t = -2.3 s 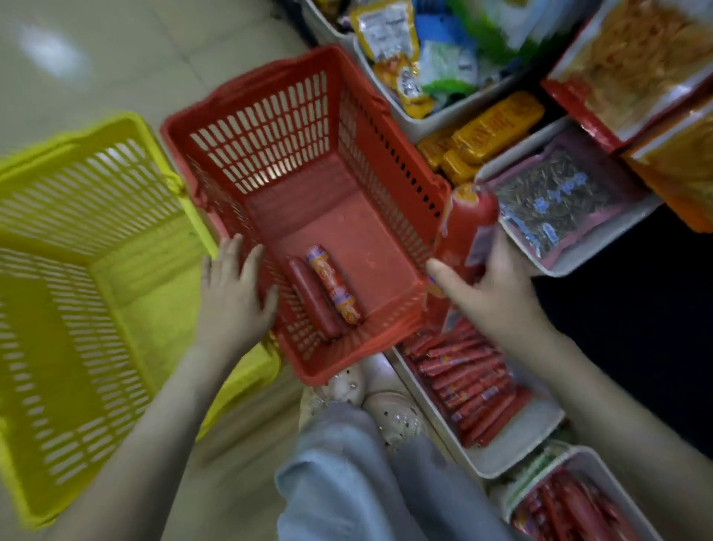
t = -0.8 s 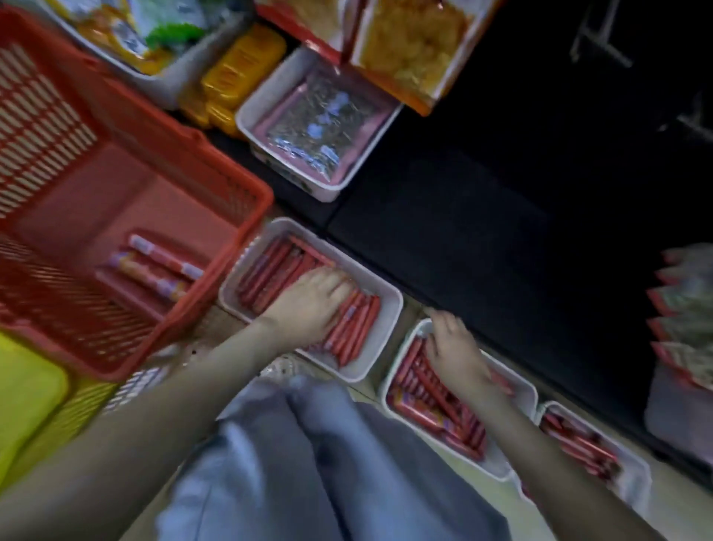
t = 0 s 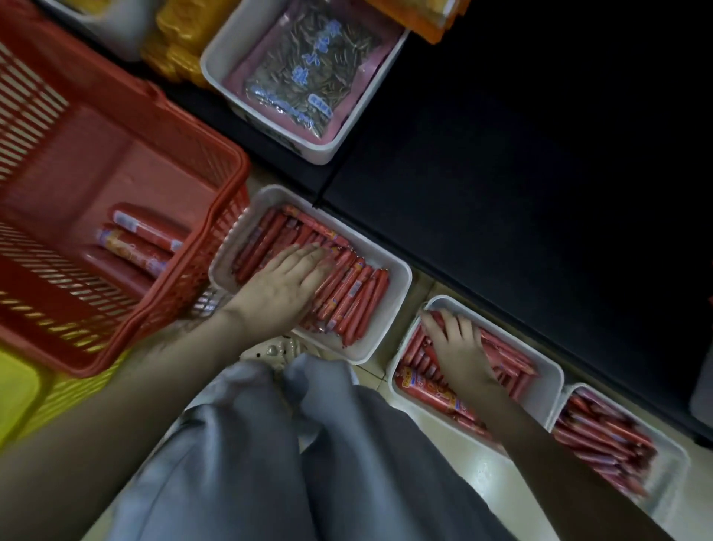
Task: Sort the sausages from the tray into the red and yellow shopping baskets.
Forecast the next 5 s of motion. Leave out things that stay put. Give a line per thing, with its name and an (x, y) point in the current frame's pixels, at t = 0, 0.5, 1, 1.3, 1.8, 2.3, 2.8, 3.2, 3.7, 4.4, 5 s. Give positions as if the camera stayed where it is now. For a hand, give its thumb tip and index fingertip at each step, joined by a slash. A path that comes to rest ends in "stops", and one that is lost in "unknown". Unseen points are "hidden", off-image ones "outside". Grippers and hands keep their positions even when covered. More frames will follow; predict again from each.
thick red sausage: (432, 393) (253, 224) (66, 167) (165, 213) (161, 218) stops
thick red sausage with orange label: hidden hidden hidden hidden hidden hidden hidden hidden (413, 382) (515, 403) outside
left hand: (308, 288)/(322, 257) (87, 275)/(84, 221) (4, 283)/outside (3, 273)/outside outside unknown
right hand: (453, 366)/(427, 310) (283, 243)/(200, 191) (87, 186)/(36, 122) (187, 241)/(167, 190) (81, 208)/(23, 133) unknown

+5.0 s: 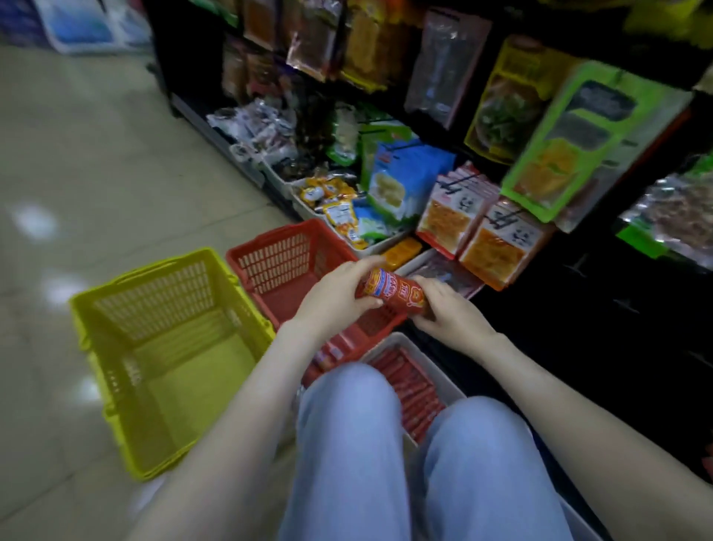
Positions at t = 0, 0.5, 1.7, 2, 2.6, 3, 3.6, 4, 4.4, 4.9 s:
thick red sausage with orange label: (396, 291) (343, 303) (348, 326) stops
thin pink-red sausage: hidden hidden hidden hidden (424, 325) (457, 257) (342, 266) (287, 286) (267, 303) (274, 297)
thin red sausage: hidden hidden hidden hidden (434, 322) (477, 273) (352, 279) (295, 282) (258, 301) (278, 298)
left hand: (372, 297)/(372, 253) (304, 324)/(294, 307) (351, 377)/(346, 352) (357, 362)/(347, 348) (382, 324)/(376, 315) (445, 291)/(445, 297) (332, 295)/(328, 310) (256, 284)/(241, 276) (261, 289)/(245, 269) (260, 288)/(243, 269)
right hand: (407, 317)/(407, 279) (352, 314)/(358, 304) (410, 400)/(400, 388) (409, 407)/(402, 405) (422, 329)/(418, 319) (451, 262)/(442, 256) (334, 277)/(330, 276) (282, 293)/(282, 291) (265, 312)/(267, 312) (270, 299)/(267, 290)

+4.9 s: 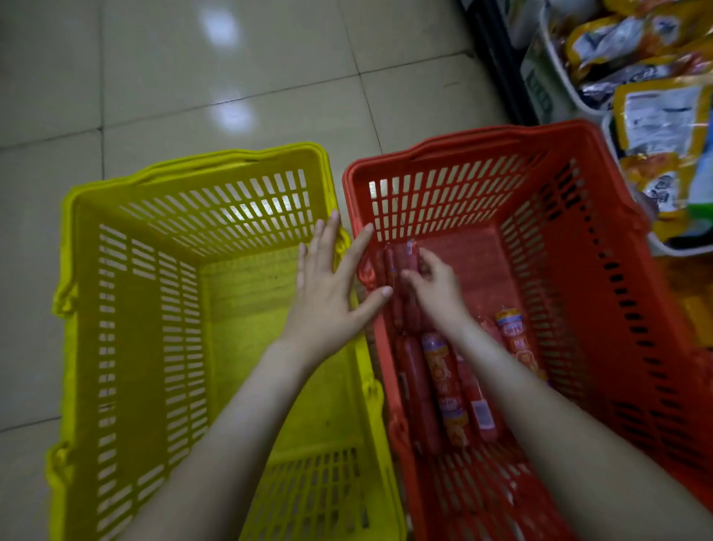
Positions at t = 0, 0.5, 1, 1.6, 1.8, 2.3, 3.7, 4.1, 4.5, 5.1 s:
thin pink-red sausage: (412, 273) (317, 346) (263, 433) (292, 422) stops
thin red sausage with barcode: hidden hidden hidden hidden hidden hidden hidden hidden (129, 478) (268, 388)
left hand: (388, 286)/(367, 222) (224, 424)/(207, 367) (126, 455)/(105, 394) (204, 440)/(179, 371) (458, 489)/(441, 396) outside/(641, 512) unknown
right hand: (403, 275)/(404, 252) (291, 399)/(293, 348) (279, 428)/(268, 421) (300, 402)/(280, 366) (678, 442)/(637, 370) outside unknown

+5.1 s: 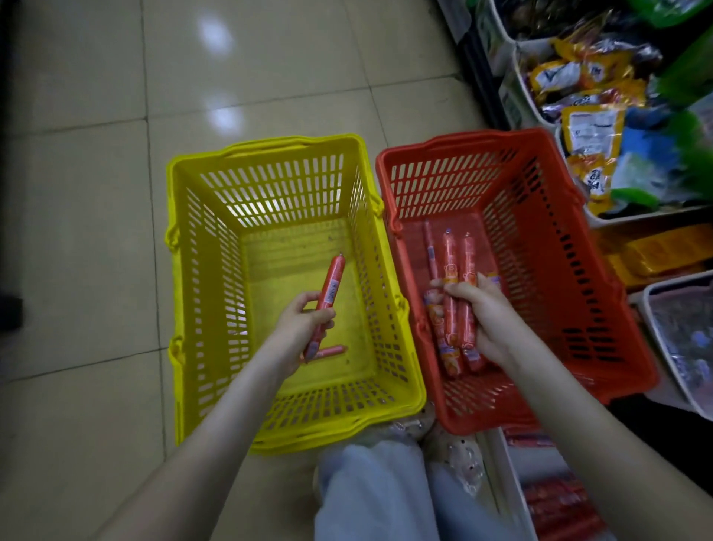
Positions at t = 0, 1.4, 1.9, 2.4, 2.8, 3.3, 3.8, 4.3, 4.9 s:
thin red sausage with barcode: (324, 306) (397, 225) (409, 226) (449, 230) (430, 241) (446, 236) (436, 250) stops
pair of thin red sausages: (460, 292) (427, 250) (415, 256) stops
left hand: (334, 314)/(329, 298) (413, 230)/(398, 217) (419, 233)/(408, 217) (423, 252)/(407, 211) (420, 259)/(405, 212) (421, 259)/(409, 219) (418, 262)/(410, 234) (553, 417)/(575, 379) (546, 413)/(570, 376)
right hand: (443, 292)/(437, 280) (415, 268)/(426, 234) (403, 239)/(397, 235) (435, 233)/(440, 221) (440, 261)/(453, 246) (433, 264)/(449, 241) (450, 271)/(454, 238) (600, 501)/(597, 462) (559, 511)/(549, 497)

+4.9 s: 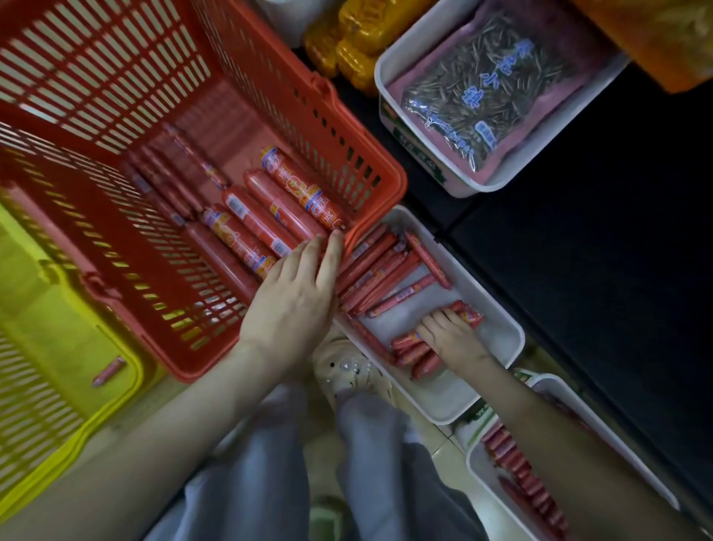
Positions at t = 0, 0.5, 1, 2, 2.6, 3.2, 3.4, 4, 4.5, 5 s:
thin pink-red sausage with barcode: hidden hidden (644, 218) hidden outside outside outside outside outside outside
thin red sausage with orange label: hidden hidden (565, 211) hidden outside (14, 195) (15, 199) (14, 198) outside (120, 162)
thin red sausage: hidden hidden hidden hidden (158, 159) (183, 178) (195, 147) stops
thin pink-red sausage: hidden hidden hidden hidden (134, 181) (187, 208) (196, 225) (105, 165) outside (29, 151)
right hand: (441, 346)/(430, 339) (429, 326)/(430, 307) (520, 348)/(484, 331) unknown

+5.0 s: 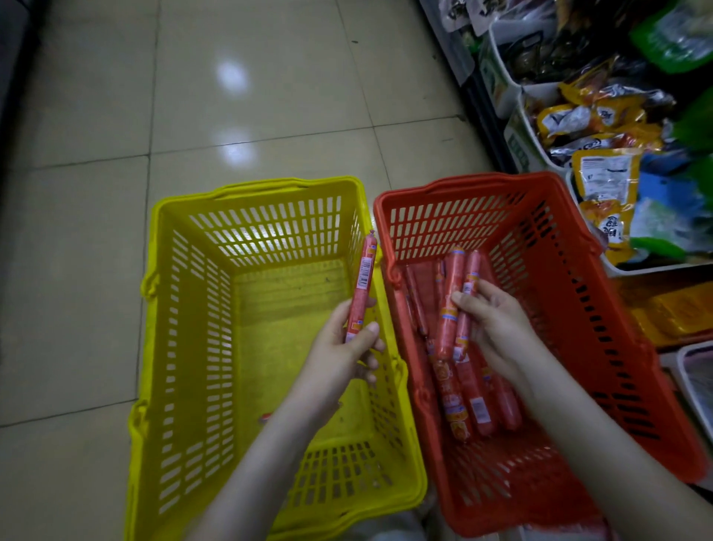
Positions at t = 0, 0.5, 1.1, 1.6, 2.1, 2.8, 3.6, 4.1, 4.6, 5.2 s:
thin pink-red sausage with barcode: (361, 288) (379, 298) (389, 318) (307, 411) (297, 435) (323, 424) (323, 424) (323, 424) hidden hidden
thin red sausage with orange label: (450, 303) (443, 286) (444, 291) (444, 291) (444, 291) (444, 291) (444, 291) (444, 291) (444, 291) hidden
thin pink-red sausage: (467, 303) (453, 284) (416, 319) (311, 415) (296, 442) (320, 434) (320, 434) (320, 434) hidden hidden
bunch of thin red sausages: hidden hidden hidden hidden hidden hidden hidden (565, 514) outside hidden
left hand: (378, 325)/(380, 303) (394, 333)/(395, 308) (408, 385)/(399, 341) (294, 414)/(302, 397) (288, 432)/(287, 402) (328, 376)/(314, 337) (588, 525)/(602, 470) (567, 502)/(602, 463) outside unknown
right hand: (450, 298)/(448, 286) (439, 305)/(446, 291) (394, 341)/(406, 298) (324, 401)/(308, 365) (311, 434)/(295, 404) (338, 378)/(333, 335) outside/(581, 514) (558, 521)/(544, 492) outside unknown

